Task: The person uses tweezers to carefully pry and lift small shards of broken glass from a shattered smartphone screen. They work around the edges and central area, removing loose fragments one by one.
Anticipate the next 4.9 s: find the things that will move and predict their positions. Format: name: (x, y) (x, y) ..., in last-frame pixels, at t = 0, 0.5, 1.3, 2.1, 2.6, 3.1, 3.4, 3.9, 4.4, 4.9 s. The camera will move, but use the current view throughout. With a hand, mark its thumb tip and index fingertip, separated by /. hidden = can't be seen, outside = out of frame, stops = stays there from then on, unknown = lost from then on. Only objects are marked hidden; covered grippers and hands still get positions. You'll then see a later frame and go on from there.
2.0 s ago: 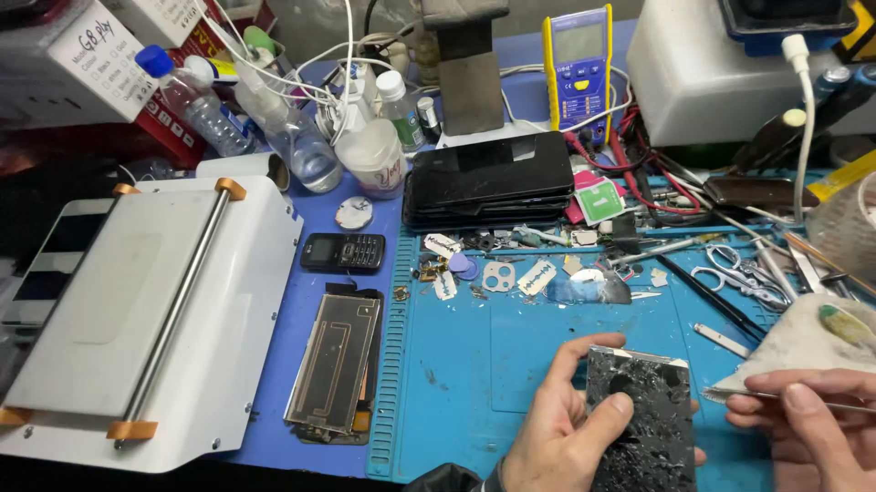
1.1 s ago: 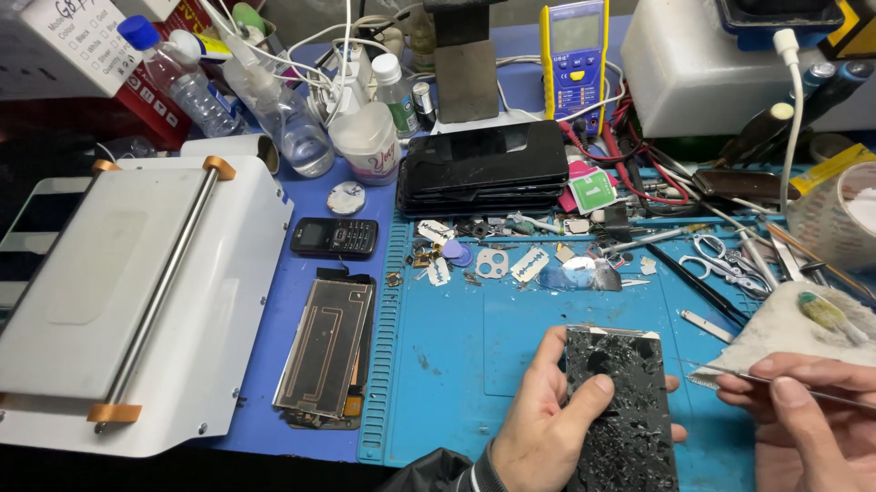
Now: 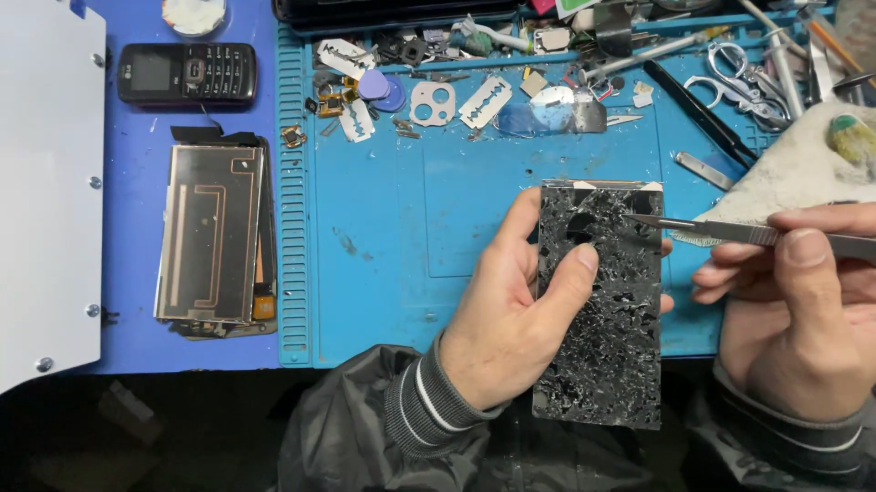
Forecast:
shattered black smartphone screen: (600, 303) (597, 293) (586, 293) (578, 268) (583, 270) (591, 266) (588, 269) (591, 276) (579, 265) (582, 266)
metal scalpel: (764, 235) (779, 234) (760, 245) (766, 278) (754, 270) (740, 259) (728, 256) (760, 266) (716, 256) (739, 265)
left hand: (592, 262)/(597, 190) (588, 259)/(594, 206) (576, 268)/(578, 183) (574, 264)/(566, 190) (578, 270)/(567, 190) (573, 255)/(567, 195) (572, 258)/(566, 196) (572, 261)/(575, 200) (563, 251)/(554, 198) (564, 250)/(561, 198)
right hand: (813, 235)/(797, 212) (843, 248)/(798, 224) (810, 295)/(769, 279) (752, 312)/(738, 277) unknown

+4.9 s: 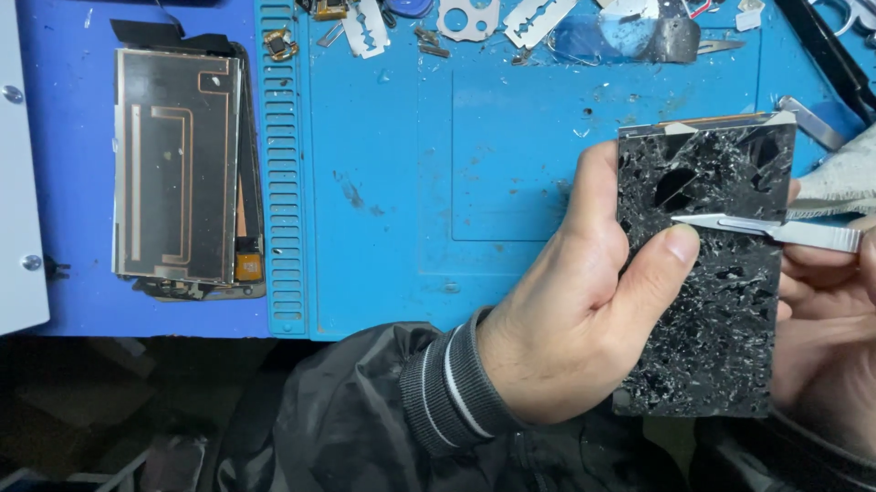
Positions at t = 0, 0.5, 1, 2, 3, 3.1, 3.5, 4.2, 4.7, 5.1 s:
shattered black smartphone screen: (701, 268) (701, 255) (706, 260) (711, 269) (705, 292) (708, 290) (719, 291) (717, 295) (723, 294) (712, 310)
left hand: (685, 245)/(676, 149) (690, 256)/(660, 144) (691, 252)/(677, 158) (690, 259)/(682, 166) (694, 273)/(703, 180) (696, 268)/(703, 193) (701, 262)/(682, 231) (698, 267)/(689, 211) (704, 269)/(713, 187) (693, 288)/(682, 212)
right hand: (872, 239)/(786, 244) (868, 248)/(819, 214) (874, 250)/(813, 262) (875, 255)/(791, 243) (871, 242)/(768, 238) outside/(771, 233) outside/(783, 222) outside/(780, 226) outside/(798, 253) outside/(800, 254)

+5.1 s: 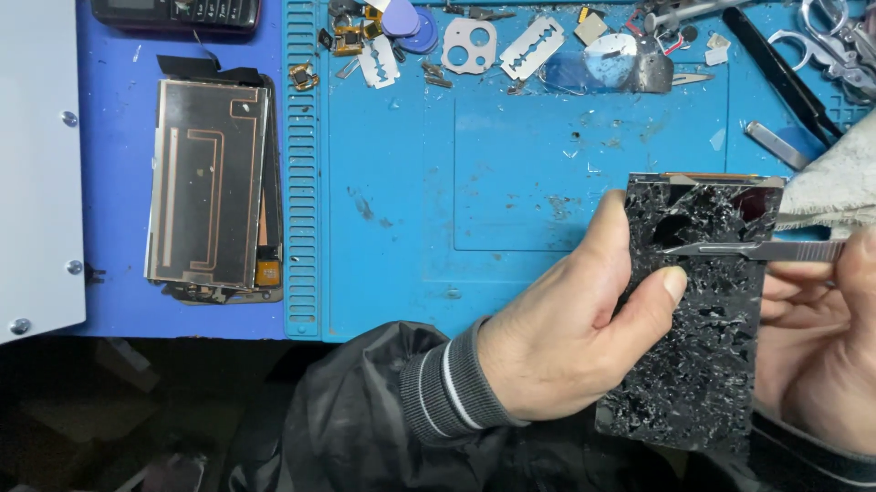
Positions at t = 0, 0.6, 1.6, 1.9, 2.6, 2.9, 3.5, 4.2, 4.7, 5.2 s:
shattered black smartphone screen: (691, 309) (693, 309) (705, 295) (696, 307) (693, 302) (693, 301) (692, 305) (694, 298) (693, 299) (705, 297)
metal scalpel: (810, 250) (813, 248) (821, 238) (814, 244) (812, 238) (814, 237) (814, 239) (813, 231) (815, 238) (822, 238)
left hand: (672, 288)/(661, 223) (675, 285)/(673, 224) (689, 283)/(658, 253) (684, 286)/(674, 223) (680, 278)/(678, 221) (682, 275)/(687, 211) (676, 283)/(663, 231) (683, 281)/(673, 212) (684, 278)/(691, 186) (691, 285)/(657, 263)
right hand: outside/(780, 267) outside/(781, 261) outside/(791, 257) outside/(787, 262) outside/(773, 250) outside/(780, 256) outside/(782, 258) outside/(837, 218) outside outside/(791, 233)

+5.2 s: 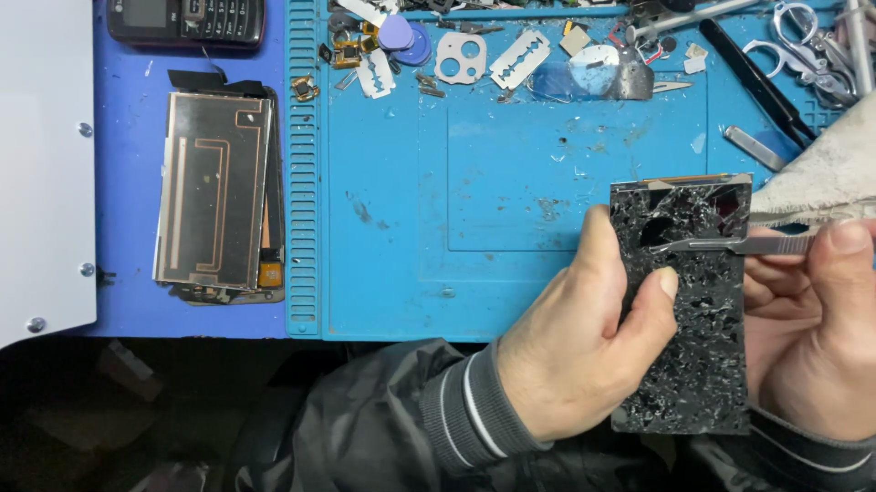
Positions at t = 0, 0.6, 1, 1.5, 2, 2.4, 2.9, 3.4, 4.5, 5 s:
shattered black smartphone screen: (680, 303) (667, 304) (675, 308) (677, 305) (674, 305) (670, 313) (665, 322) (665, 323) (669, 314) (668, 315)
left hand: (667, 291)/(635, 271) (657, 284)/(648, 218) (664, 290)/(658, 228) (657, 280)/(654, 243) (657, 283)/(649, 222) (654, 296)/(633, 257) (651, 305)/(642, 235) (656, 307)/(639, 239) (657, 285)/(633, 270) (652, 287)/(644, 246)
right hand: (860, 236)/(766, 241) (821, 249)/(830, 206) (834, 244)/(839, 221) (832, 245)/(844, 222) (830, 246)/(842, 223) (831, 244)/(846, 228) (818, 240)/(831, 229) (811, 234)/(824, 223) (839, 243)/(857, 225) (831, 237)/(849, 221)

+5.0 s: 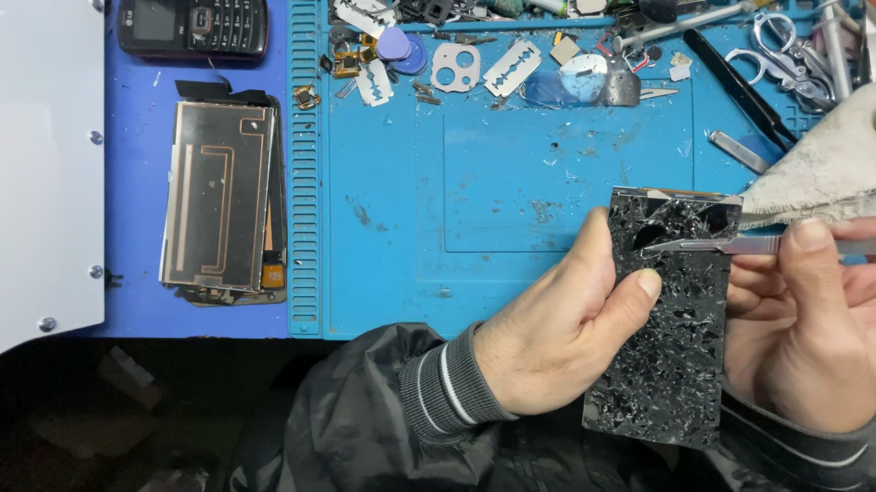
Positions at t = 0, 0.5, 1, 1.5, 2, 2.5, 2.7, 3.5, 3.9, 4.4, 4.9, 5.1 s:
shattered black smartphone screen: (664, 314) (666, 320) (667, 319) (665, 311) (659, 295) (643, 276) (647, 280) (652, 282) (656, 287) (658, 289) (663, 280) (662, 280)
metal scalpel: (782, 245) (780, 244) (789, 245) (806, 236) (819, 233) (812, 250) (778, 260) (840, 230) (834, 241) (827, 239) (819, 248) (777, 266)
left hand: (647, 287)/(639, 248) (651, 294)/(644, 249) (654, 292)/(639, 257) (645, 286)/(622, 261) (637, 264)/(630, 210) (632, 267)/(629, 172) (633, 272)/(625, 174) (634, 283)/(634, 169) (647, 279)/(651, 172) (648, 278)/(641, 182) (621, 244)/(654, 185) (619, 246)/(644, 175)
right hand: (823, 238)/(841, 222) (816, 232)/(833, 221) (832, 236)/(853, 218) (873, 234)/(815, 236) outside/(822, 220) outside/(851, 245) (842, 268)/(841, 249) outside/(847, 229) outside/(857, 230) outside/(852, 222) outside/(862, 231) (852, 307)/(831, 295)

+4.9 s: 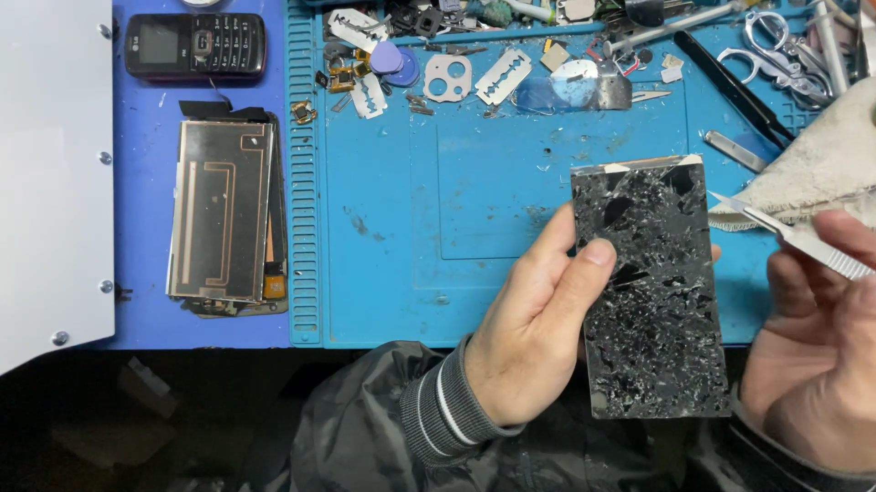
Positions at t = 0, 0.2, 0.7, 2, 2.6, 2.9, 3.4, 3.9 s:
shattered black smartphone screen: (649, 286) (648, 286) (644, 287) (648, 303) (653, 297) (653, 302) (653, 311) (653, 335)
metal scalpel: (816, 247) (776, 267) (743, 299) (719, 298) (715, 310) (713, 313) (722, 320) (759, 300)
left hand: (604, 252)/(637, 193) (603, 254)/(626, 183) (602, 264)/(586, 173) (612, 274)/(621, 190) (616, 276)/(627, 175) (615, 280)/(625, 175) (622, 285)/(631, 182) (641, 277)/(662, 198)
right hand: outside/(859, 228) (856, 306)/(834, 295) (799, 372)/(778, 311) (713, 382)/(700, 297) (726, 358)/(714, 305) (720, 363)/(711, 311) (724, 376)/(719, 306) (778, 374)/(765, 291)

